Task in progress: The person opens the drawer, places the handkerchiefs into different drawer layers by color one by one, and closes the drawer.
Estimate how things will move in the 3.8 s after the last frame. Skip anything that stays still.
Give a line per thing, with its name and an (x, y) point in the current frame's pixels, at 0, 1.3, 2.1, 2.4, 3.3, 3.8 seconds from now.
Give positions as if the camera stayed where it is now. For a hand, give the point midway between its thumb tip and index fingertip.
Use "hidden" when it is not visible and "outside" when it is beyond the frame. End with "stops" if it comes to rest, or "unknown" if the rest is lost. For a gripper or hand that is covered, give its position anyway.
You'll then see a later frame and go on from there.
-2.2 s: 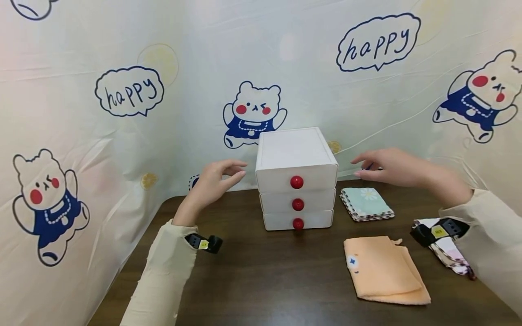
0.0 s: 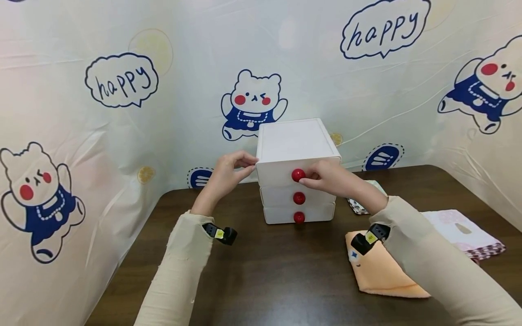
white top drawer with red knob: (298, 172) (298, 172) (298, 175) (299, 178) (301, 182) (302, 186)
right hand: (296, 185) (292, 181) (293, 185) (294, 190) (295, 200) (296, 205)

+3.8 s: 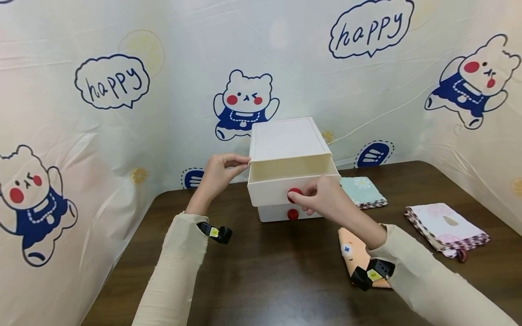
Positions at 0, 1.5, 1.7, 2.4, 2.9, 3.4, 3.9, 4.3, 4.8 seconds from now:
right hand: (288, 202) (291, 210) (291, 212) (291, 213) (297, 216) (312, 217) (327, 217) (338, 215) (352, 212)

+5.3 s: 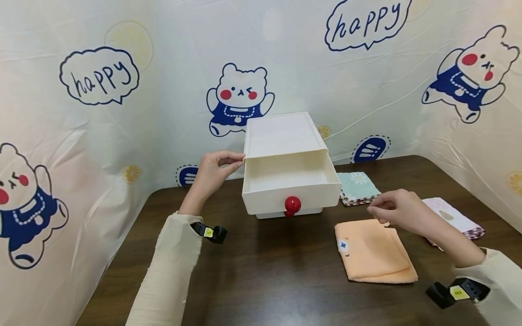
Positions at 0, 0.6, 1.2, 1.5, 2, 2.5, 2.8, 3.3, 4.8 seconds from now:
right hand: (360, 211) (372, 217) (386, 230) (390, 234) (390, 238) (389, 238) (389, 242) (387, 246) (381, 239)

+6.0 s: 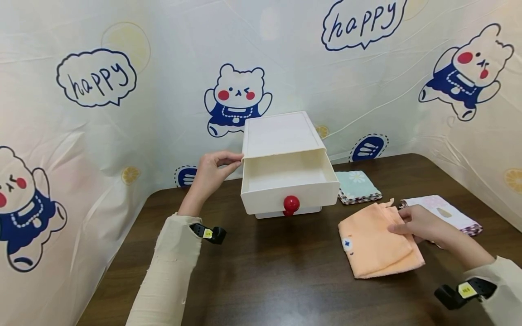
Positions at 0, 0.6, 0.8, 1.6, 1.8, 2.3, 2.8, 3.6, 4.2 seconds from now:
orange folded handkerchief: (379, 240) (384, 226) (384, 223) (386, 197) (387, 190) (389, 172) (389, 159) (383, 140) (370, 126)
right hand: (383, 226) (387, 211) (387, 207) unknown

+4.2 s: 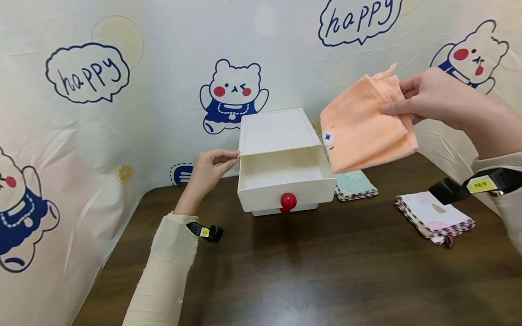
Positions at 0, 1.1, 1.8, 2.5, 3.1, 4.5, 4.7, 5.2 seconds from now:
orange folded handkerchief: (367, 123) (335, 127) (314, 134) (296, 139) (284, 142) (276, 149) (277, 150) (280, 154)
right hand: (375, 104) (341, 109) (317, 115) (299, 122) (286, 125) (279, 136) (281, 138) (289, 143)

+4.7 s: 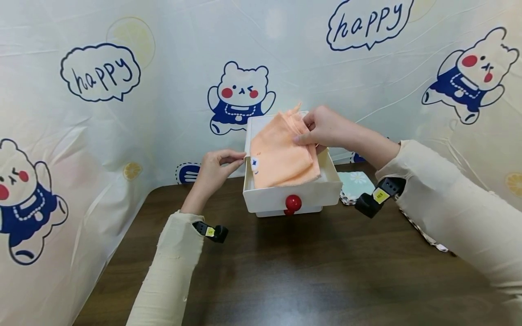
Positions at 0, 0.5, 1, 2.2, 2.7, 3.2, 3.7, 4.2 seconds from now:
orange folded handkerchief: (284, 151) (287, 156) (288, 160) (288, 167) stops
right hand: (288, 140) (295, 145) (298, 153) (301, 173) (299, 175) (300, 170) (303, 170) (307, 163)

